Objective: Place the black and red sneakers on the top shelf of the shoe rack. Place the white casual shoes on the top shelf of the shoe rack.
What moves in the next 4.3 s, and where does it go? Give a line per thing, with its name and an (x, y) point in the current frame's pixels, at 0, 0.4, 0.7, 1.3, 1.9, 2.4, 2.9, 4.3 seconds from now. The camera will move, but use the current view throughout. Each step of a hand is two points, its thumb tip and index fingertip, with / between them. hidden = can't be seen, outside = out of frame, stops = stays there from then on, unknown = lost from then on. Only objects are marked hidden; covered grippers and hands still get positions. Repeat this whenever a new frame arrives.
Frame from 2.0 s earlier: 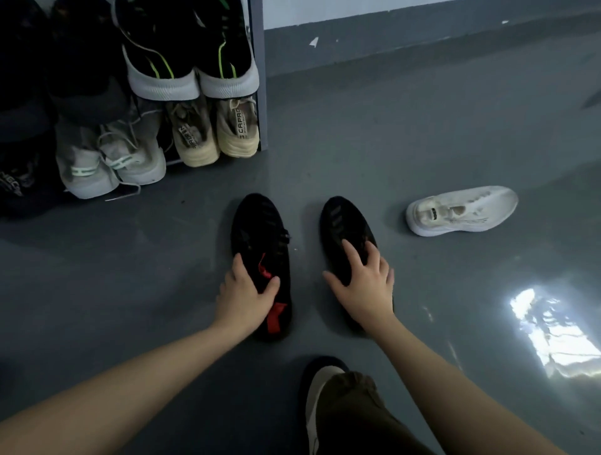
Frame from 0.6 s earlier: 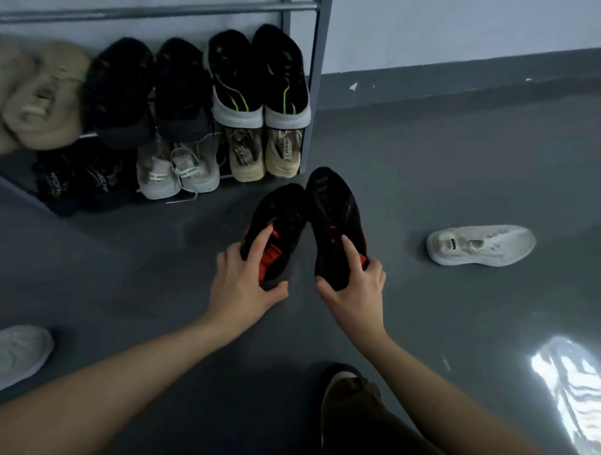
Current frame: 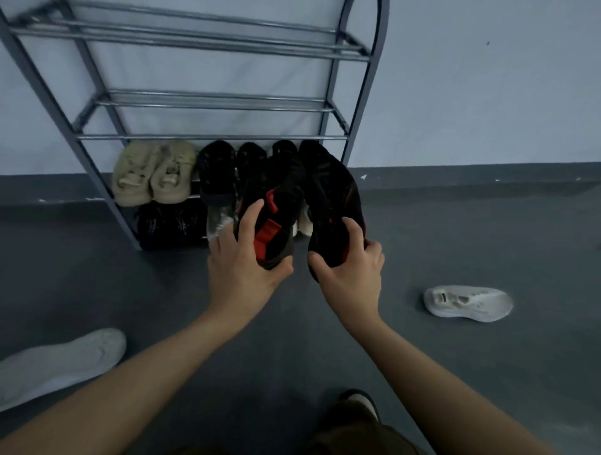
black and red sneaker: (275, 208) (162, 121) (112, 92) (101, 101) (101, 105) (109, 128) stops
black and red sneaker: (332, 206) (244, 126) (191, 101) (164, 110) (163, 112) (171, 116) stops
white casual shoe: (58, 367) (58, 367) (58, 367) (58, 367) (58, 367) (58, 367) (36, 371) (189, 295)
left hand: (291, 257)/(257, 199) (190, 157)/(143, 104) (138, 120)/(96, 79) (117, 121)/(78, 96) (111, 131)/(85, 101) (71, 252)/(60, 238) (70, 361)/(33, 360) (197, 327)/(167, 299)
right hand: (312, 253)/(344, 217) (208, 154)/(244, 119) (153, 116)/(185, 89) (124, 123)/(157, 94) (124, 126)/(148, 99) (98, 219)/(100, 189) (94, 377)/(80, 337) (192, 304)/(195, 290)

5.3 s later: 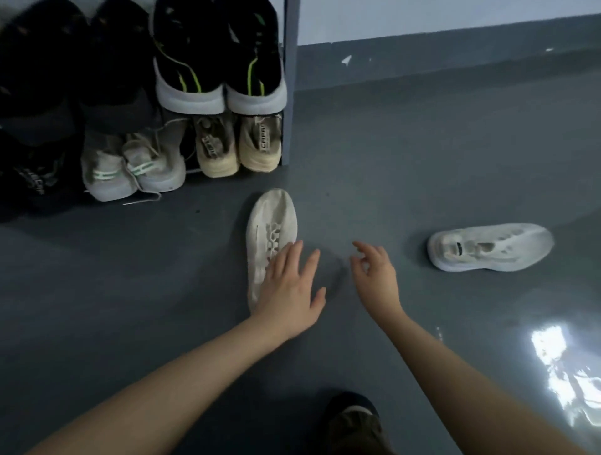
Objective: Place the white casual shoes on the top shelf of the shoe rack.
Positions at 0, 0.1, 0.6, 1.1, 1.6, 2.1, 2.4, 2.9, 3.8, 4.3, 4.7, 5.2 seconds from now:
white casual shoe: (270, 246) (272, 246) (272, 246) (272, 246) (273, 251) (274, 233) (273, 233) (266, 218) outside outside outside outside
white casual shoe: (490, 248) (490, 248) (505, 241) (449, 243) (385, 254) (340, 228) (330, 231) (329, 210) hidden outside outside outside
left hand: (322, 287)/(310, 255) (355, 264)/(349, 236) (432, 257)/(437, 228) (387, 272)/(388, 238) (308, 285)/(274, 240) (290, 290)/(268, 239) (287, 294)/(266, 240) (293, 268)/(262, 215) unknown
right hand: (354, 257)/(353, 242) (387, 247)/(394, 232) (451, 248)/(451, 246) (398, 247)/(396, 242) (338, 263)/(376, 250) (311, 286)/(333, 233) (305, 287)/(328, 243) (299, 259)/(323, 218) unknown

